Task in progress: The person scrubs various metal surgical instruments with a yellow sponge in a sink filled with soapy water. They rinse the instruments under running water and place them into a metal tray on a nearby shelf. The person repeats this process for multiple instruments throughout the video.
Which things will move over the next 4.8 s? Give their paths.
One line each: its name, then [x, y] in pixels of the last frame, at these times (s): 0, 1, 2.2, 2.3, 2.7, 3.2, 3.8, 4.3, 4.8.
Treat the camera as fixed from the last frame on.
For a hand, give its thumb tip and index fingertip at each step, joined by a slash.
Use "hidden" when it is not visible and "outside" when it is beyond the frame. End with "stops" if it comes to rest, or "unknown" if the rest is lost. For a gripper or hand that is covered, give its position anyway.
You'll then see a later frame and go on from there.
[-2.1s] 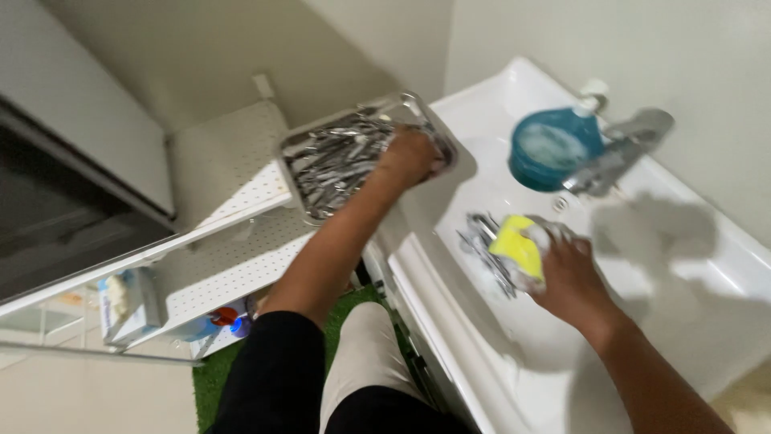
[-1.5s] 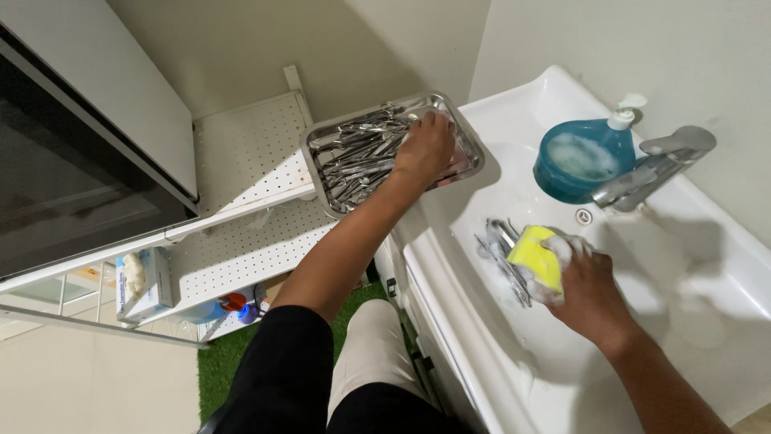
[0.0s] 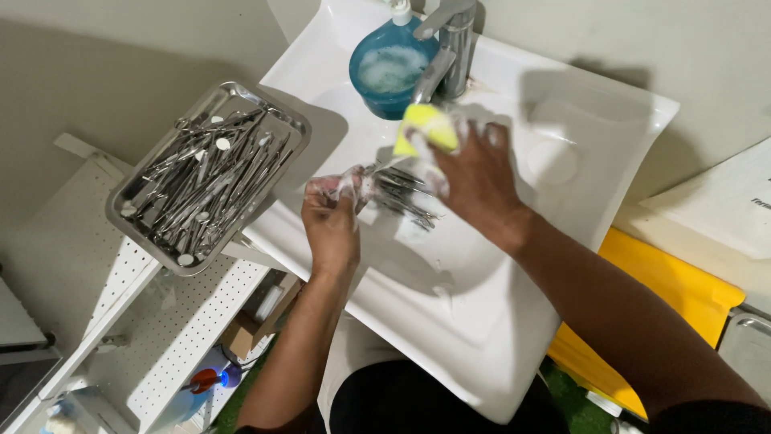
yellow and green sponge: [425, 129] [412, 159] [452, 135] [440, 150] [443, 150] [442, 175] [427, 170] [418, 188] [431, 173]
thin metal dental probe: [376, 169] [385, 188] [383, 173] [382, 173] [393, 187] [395, 172] [395, 180] [388, 193] [397, 185]
left hand: [350, 184]/[344, 184] [381, 193]/[394, 190] [378, 196]/[382, 186] [378, 196]/[381, 185] [388, 200]/[390, 189] [386, 199]/[388, 185] [382, 203]/[379, 190] [379, 203]/[388, 189] [389, 204]/[396, 188]
right hand: [433, 172]/[411, 131] [428, 194]/[392, 164] [458, 163]/[459, 122] [453, 168]/[442, 132] [442, 165]/[444, 137] [453, 193]/[447, 167] [441, 192]/[444, 148] [437, 204]/[430, 173] [445, 189]/[442, 164]

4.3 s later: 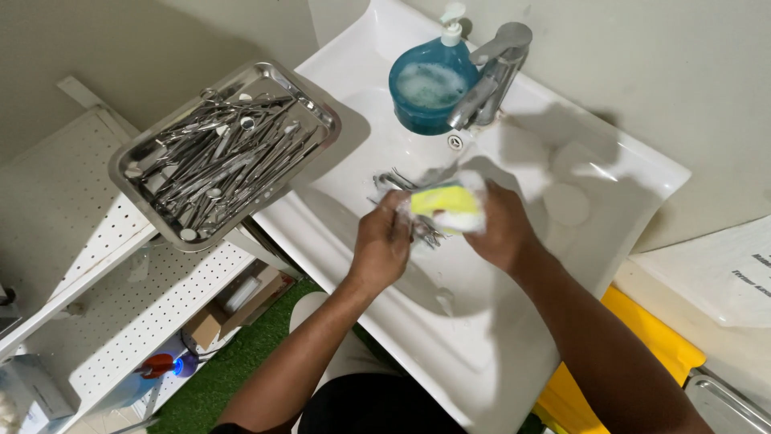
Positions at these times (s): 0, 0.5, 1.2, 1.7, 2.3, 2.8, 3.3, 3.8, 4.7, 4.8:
yellow and green sponge: [446, 205] [461, 193] [489, 191] [494, 179] [477, 197] [459, 211] [442, 233] [477, 185] [453, 224] [452, 210]
thin metal dental probe: [417, 205] [429, 199] [429, 192] [420, 187] [427, 197] [421, 196] [412, 193] [409, 203] [434, 205] [424, 212]
left hand: [406, 214]/[417, 201] [419, 216]/[427, 202] [422, 211]/[429, 207] [413, 210]/[416, 201] [413, 214]/[417, 203] [410, 202]/[415, 194] [413, 198]/[417, 180] [406, 217]/[408, 193] [422, 236]/[427, 216] [421, 235]/[425, 216]
right hand: [461, 224]/[462, 193] [471, 211]/[475, 186] [471, 214]/[485, 187] [493, 191]/[518, 171] [480, 202]/[500, 174] [474, 225]/[473, 184] [455, 244]/[451, 203] [485, 181]/[486, 150] [464, 238]/[469, 196] [466, 226]/[472, 186]

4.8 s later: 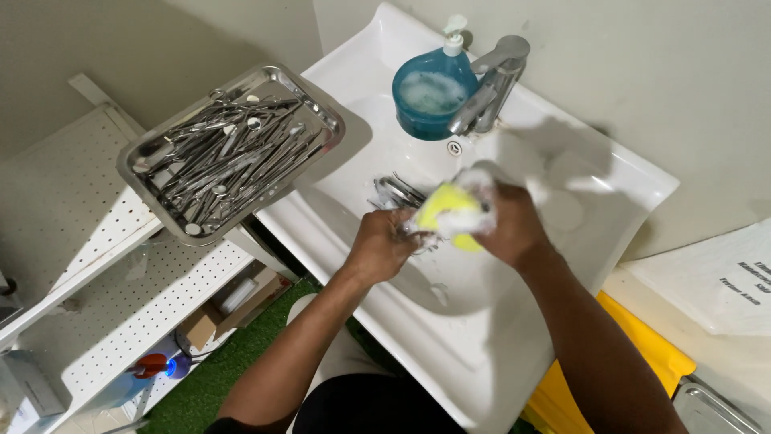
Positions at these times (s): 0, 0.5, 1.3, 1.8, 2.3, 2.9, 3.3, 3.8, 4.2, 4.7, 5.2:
yellow and green sponge: [451, 213] [449, 211] [517, 178] [473, 184] [471, 184] [444, 212] [439, 214] [441, 206] [439, 200] [430, 195] [421, 228]
flat metal dental instrument: hidden hidden hidden hidden hidden hidden hidden [201, 129] [324, 149] [396, 211] [388, 206]
left hand: [421, 237]/[425, 219] [420, 236]/[421, 219] [391, 199]/[390, 201] [381, 165]/[381, 168] [219, 144]/[216, 143] [230, 161]/[230, 157] [224, 154]/[228, 155] [216, 156]/[219, 148] [329, 166]/[325, 146] [406, 222]/[412, 212] [380, 201]/[386, 181]
right hand: [464, 230]/[471, 191] [463, 231]/[475, 190] [527, 162]/[511, 157] [458, 212]/[471, 182] [461, 210]/[476, 180] [442, 245]/[452, 188] [437, 247]/[439, 199] [445, 243]/[446, 202] [439, 238]/[444, 192] [436, 230]/[440, 181] [435, 262]/[416, 215]

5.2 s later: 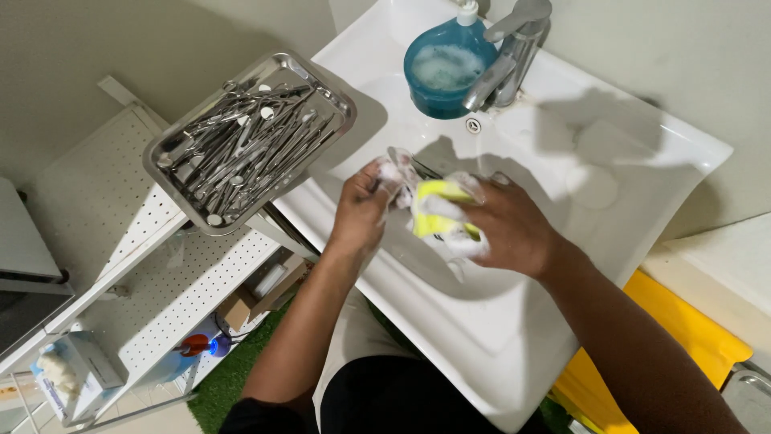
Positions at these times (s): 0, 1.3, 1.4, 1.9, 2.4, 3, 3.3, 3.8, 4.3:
yellow and green sponge: [442, 209] [444, 159] [481, 141] [484, 138] [500, 174] [513, 166] [514, 164] [448, 213] [490, 127]
flat metal dental instrument: [407, 187] [393, 168] [398, 165] [408, 166] [435, 157] [464, 179] [464, 182] [446, 157] [450, 178]
left hand: [399, 183]/[404, 162] [386, 185]/[375, 173] [382, 184]/[368, 169] [387, 190]/[373, 172] [406, 192]/[397, 179] [440, 215]/[443, 203] [445, 229]/[456, 213] [432, 220]/[439, 193] [438, 222]/[441, 204]
right hand: [458, 243]/[436, 196] [439, 204]/[441, 154] [471, 187]/[485, 139] [462, 173]/[490, 128] [492, 175]/[480, 122] [505, 167]/[501, 114] [506, 166]/[504, 110] [469, 234]/[465, 160] [499, 152]/[507, 91]

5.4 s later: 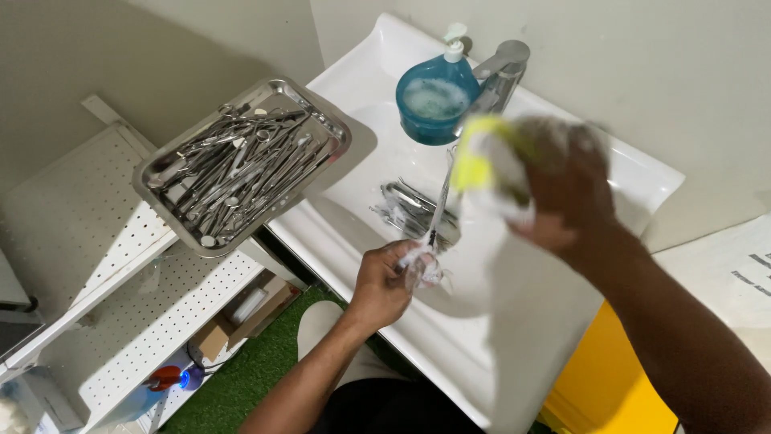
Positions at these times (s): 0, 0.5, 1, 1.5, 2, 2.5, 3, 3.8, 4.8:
yellow and green sponge: [484, 154] [525, 161] [512, 207] [478, 197] [451, 221] [447, 229] [441, 234] [510, 135] [464, 247]
flat metal dental instrument: [441, 205] [457, 204] [457, 214] [450, 215] [453, 193] [452, 197] [450, 197] [445, 208] [442, 164]
left hand: [421, 265]/[430, 247] [425, 268]/[443, 256] [425, 284]/[448, 262] [429, 256]/[444, 251] [425, 261]/[446, 242] [430, 262]/[446, 244] [426, 262]/[443, 243] [421, 268]/[439, 256] [439, 209]/[440, 202]
right hand: [498, 191]/[495, 133] [511, 174]/[535, 117] [538, 209]/[466, 160] [487, 195]/[468, 160] [480, 264]/[465, 223] [477, 271]/[460, 236] [459, 270]/[443, 230] [518, 180]/[510, 134] [465, 281]/[452, 222]

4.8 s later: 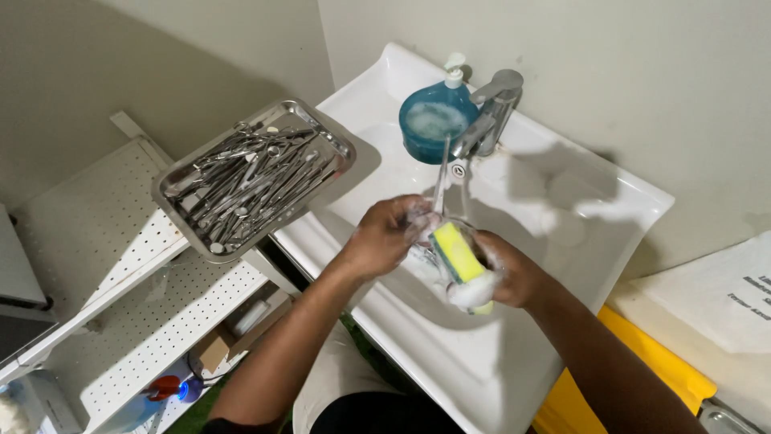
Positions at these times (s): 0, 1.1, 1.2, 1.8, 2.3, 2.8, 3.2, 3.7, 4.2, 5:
yellow and green sponge: [461, 263] [504, 230] [507, 226] [518, 207] [506, 187] [499, 154] [481, 178] [470, 206] [465, 226] [510, 206]
flat metal dental instrument: [442, 183] [437, 203] [441, 204] [426, 207] [432, 205] [446, 216] [444, 225] [441, 233] [449, 228] [445, 223]
left hand: [437, 225]/[439, 219] [423, 254]/[433, 233] [425, 250]/[440, 241] [415, 256]/[431, 241] [422, 252]/[435, 264] [427, 269]/[440, 271] [425, 274]/[441, 264] [424, 280]/[440, 272] [421, 289]/[445, 261] [413, 266]/[416, 285]
right hand: [461, 296]/[450, 239] [507, 243]/[495, 200] [507, 249]/[490, 218] [521, 233]/[555, 171] [511, 238]/[525, 174] [507, 193]/[502, 176] [480, 217]/[467, 202] [487, 228]/[475, 206] [495, 252]/[464, 237] [533, 205]/[504, 163]

